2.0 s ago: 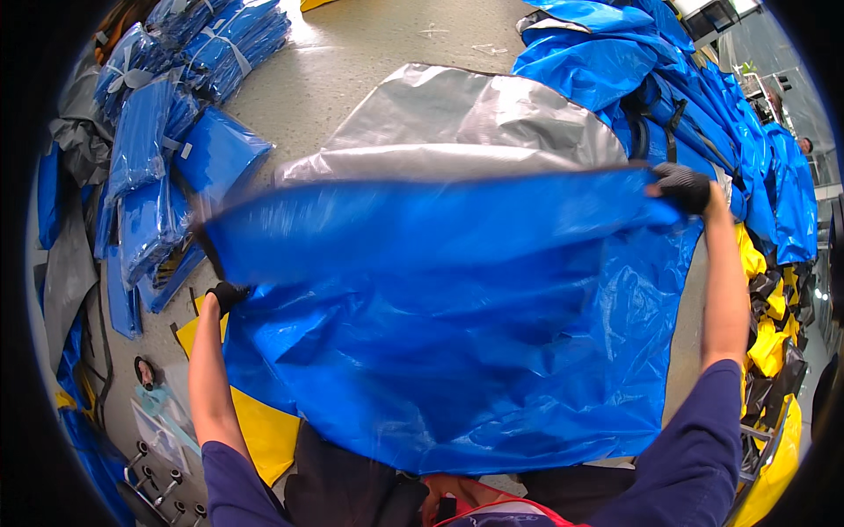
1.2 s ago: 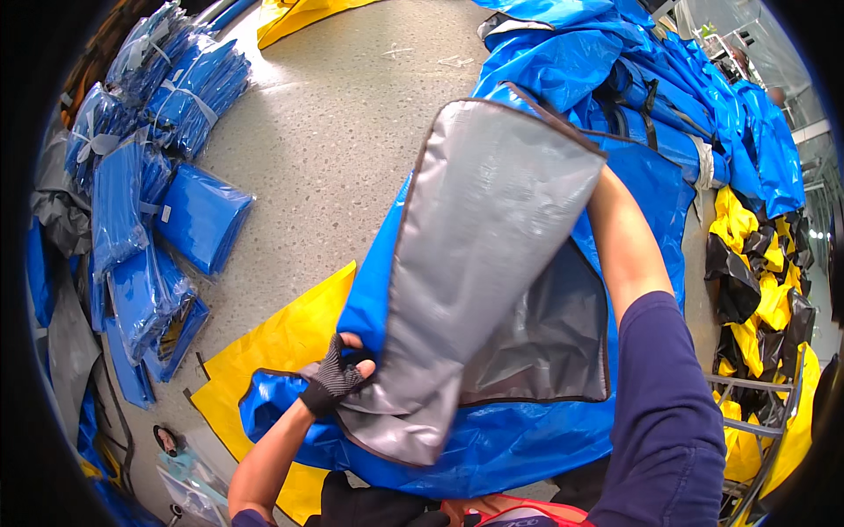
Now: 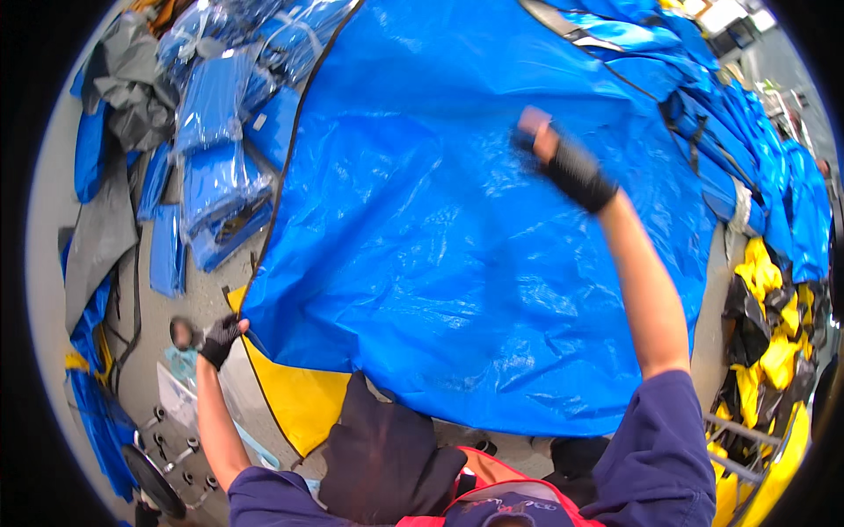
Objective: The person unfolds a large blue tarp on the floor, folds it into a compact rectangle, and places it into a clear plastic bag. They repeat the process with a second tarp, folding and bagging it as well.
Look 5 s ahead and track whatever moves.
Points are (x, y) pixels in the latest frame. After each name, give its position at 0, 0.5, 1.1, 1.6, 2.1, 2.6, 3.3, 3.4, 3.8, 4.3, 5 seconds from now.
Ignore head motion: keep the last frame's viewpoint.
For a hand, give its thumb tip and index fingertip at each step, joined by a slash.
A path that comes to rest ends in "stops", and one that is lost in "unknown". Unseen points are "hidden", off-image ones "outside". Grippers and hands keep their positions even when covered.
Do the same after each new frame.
large blue tarp with silver lining: (468, 224) (540, 283) (608, 319) (609, 309) (553, 304) (516, 291) (500, 280) (501, 282) (500, 314) (534, 327) (581, 365)
left hand: (247, 324)/(249, 321) (196, 284)/(190, 274) (467, 389)/(482, 352) (427, 400)/(438, 355) (418, 426)/(422, 385) (391, 426)/(409, 399) (212, 298)/(208, 292) (206, 289)/(204, 283) (201, 276)/(192, 274) (424, 423)/(447, 385) (386, 387)/(418, 375)
right hand: (556, 145)/(537, 129) (586, 429)/(606, 405) (647, 423)/(653, 432) (666, 425)/(661, 430) (643, 435)/(635, 431) (613, 426)/(596, 423) (607, 423)/(608, 426) (608, 428)/(611, 432) (580, 439)/(588, 444) (581, 424)/(601, 414) (670, 428)/(665, 437)

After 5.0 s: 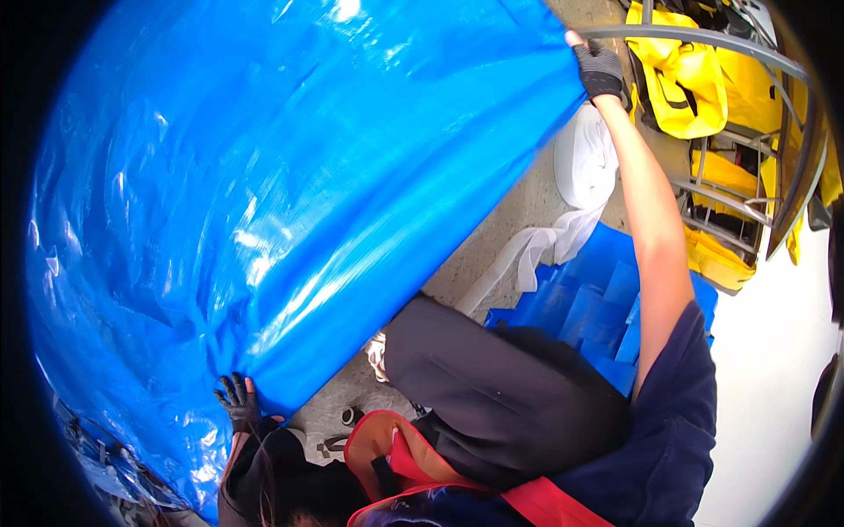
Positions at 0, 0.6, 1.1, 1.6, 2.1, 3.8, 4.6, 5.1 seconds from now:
large blue tarp with silver lining: (264, 184) (221, 269) (128, 374) outside (170, 326) (165, 321) (151, 277) (153, 290)
left hand: (261, 395)/(245, 375) (277, 416)/(256, 392) (234, 494)/(222, 482) outside (233, 353)/(225, 295) (224, 490)/(222, 489) (86, 324)/(69, 312) (86, 331)/(81, 329)
right hand: (558, 42)/(571, 54) (489, 234)/(455, 209) (489, 198)/(465, 191) (799, 281)/(789, 180) (770, 233)/(759, 202) outside (162, 80)/(155, 56) (150, 106)/(152, 80)

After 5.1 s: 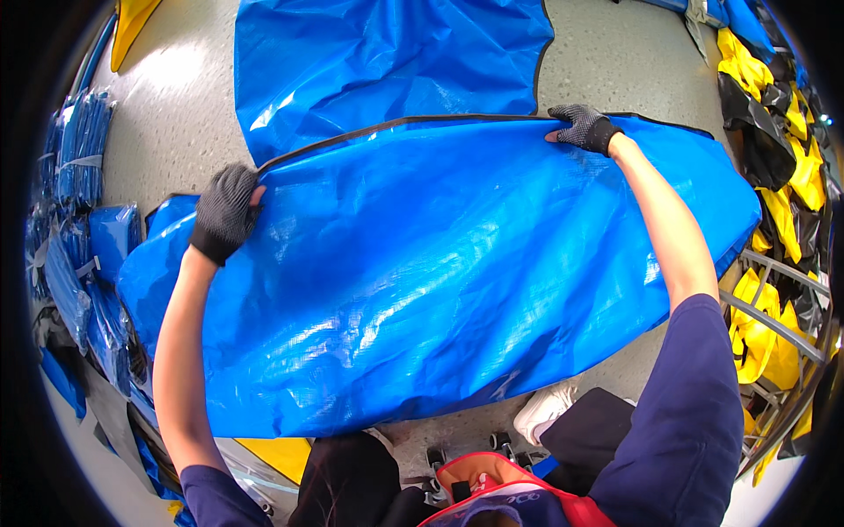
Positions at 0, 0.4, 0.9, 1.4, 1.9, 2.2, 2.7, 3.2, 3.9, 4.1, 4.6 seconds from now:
large blue tarp with silver lining: (435, 270) (439, 302) (448, 294) hidden hidden outside (529, 250) (478, 232) (593, 209) (624, 215) (722, 279)
left hand: (263, 192)/(255, 181) (271, 302)/(256, 299) (272, 219)/(273, 205) unknown
right hand: (548, 138)/(547, 111) (595, 180)/(591, 165) (550, 192)/(549, 164) unknown

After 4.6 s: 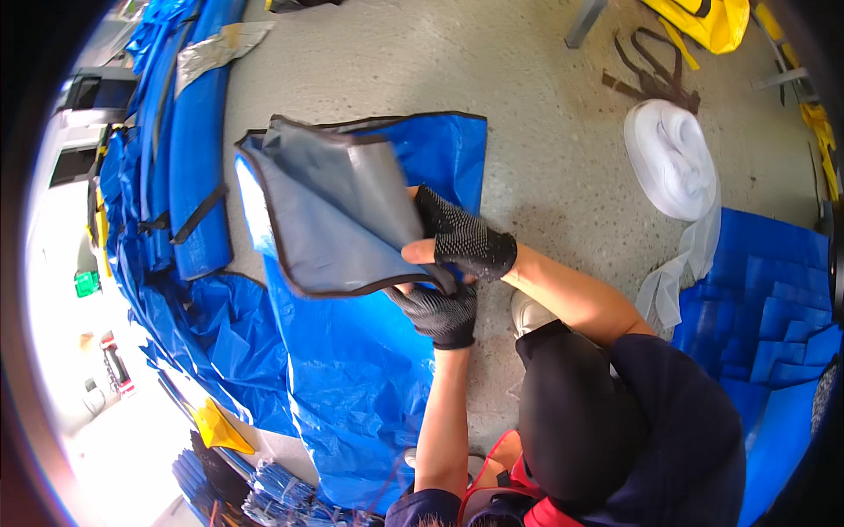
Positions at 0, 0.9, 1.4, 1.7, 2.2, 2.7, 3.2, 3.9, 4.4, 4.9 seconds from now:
large blue tarp with silver lining: (363, 316) (363, 423) (336, 278) (346, 260) (369, 261) (371, 254) (386, 271) (395, 305) (400, 335) (368, 411)
left hand: (467, 269)/(393, 267) (316, 259)/(283, 239) (251, 374)/(223, 348) (399, 319)/(365, 281) (516, 191)/(512, 176) (451, 269)/(409, 252) (470, 291)/(429, 274) (495, 312)/(451, 291) (472, 309)/(444, 290) (312, 470)/(300, 481)
right hand: (403, 244)/(390, 189) (276, 286)/(272, 237) (327, 269)/(320, 260) (329, 126)/(336, 119) (339, 133)/(349, 129) (345, 140)/(338, 110) (484, 156)/(484, 124) (487, 141)/(486, 128) (505, 154)/(487, 116) (374, 331)/(346, 298)

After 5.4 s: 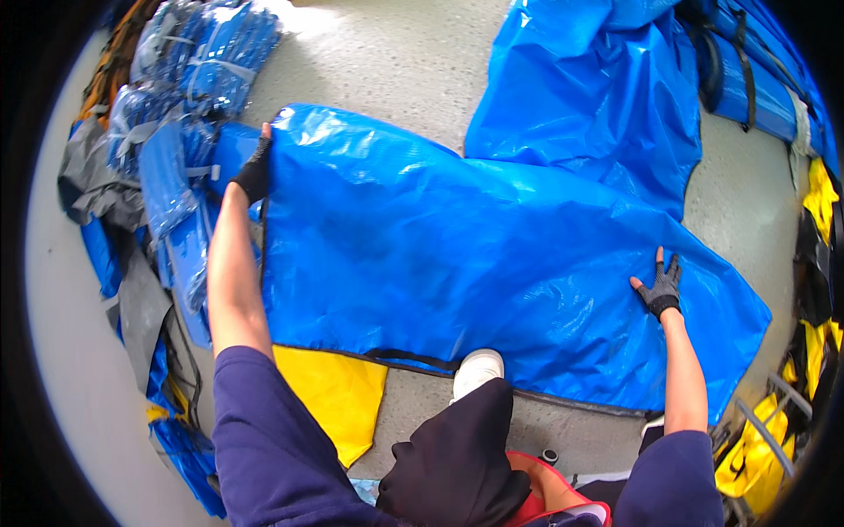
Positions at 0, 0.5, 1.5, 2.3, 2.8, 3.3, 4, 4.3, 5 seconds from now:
large blue tarp with silver lining: (494, 270) (487, 264) (457, 260) (499, 278) (489, 268) (474, 256) (433, 243) (418, 251) (527, 289)
left hand: (263, 129)/(277, 152) (248, 145)/(261, 139) (357, 295)/(343, 263) (284, 301)/(293, 292) (288, 264)/(279, 251) (270, 277)/(280, 273) (291, 275)/(294, 285) (280, 280)/(287, 275) (444, 381)/(475, 353)
right hand: (629, 281)/(660, 246) (630, 280)/(662, 248) (538, 232)/(555, 192) (521, 388)/(532, 355) (522, 374)/(522, 350) (501, 374)/(499, 342) (362, 142)/(364, 106) (334, 140)/(331, 110) (528, 392)/(535, 368)

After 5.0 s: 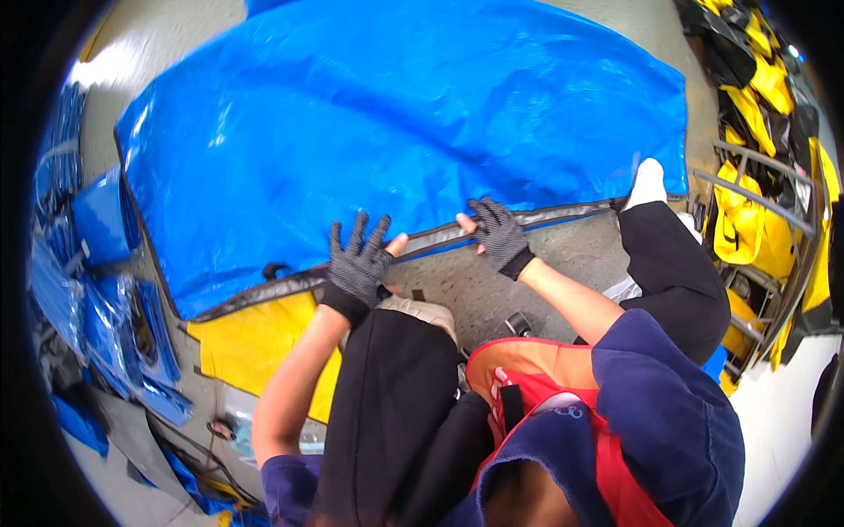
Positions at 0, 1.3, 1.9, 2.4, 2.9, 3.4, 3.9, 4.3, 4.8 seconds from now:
large blue tarp with silver lining: (402, 138) (500, 167) (429, 195) (381, 212) (401, 208) (458, 195) (520, 178) (626, 171) (646, 174)
left hand: (379, 280)/(387, 230) (488, 205)/(509, 176) (271, 272)/(280, 250) (159, 335)/(151, 311) (207, 286)/(206, 291) (372, 228)/(353, 174) (340, 211)/(310, 161) (611, 182)/(601, 133) (634, 199)/(637, 183)
right hand: (474, 243)/(463, 213) (588, 231)/(569, 220) (554, 142)/(552, 138) (559, 138)/(561, 136) (552, 136)/(561, 123) (542, 136)/(550, 123) (538, 146)/(535, 124) (691, 186)/(680, 170) (703, 182)/(700, 176)

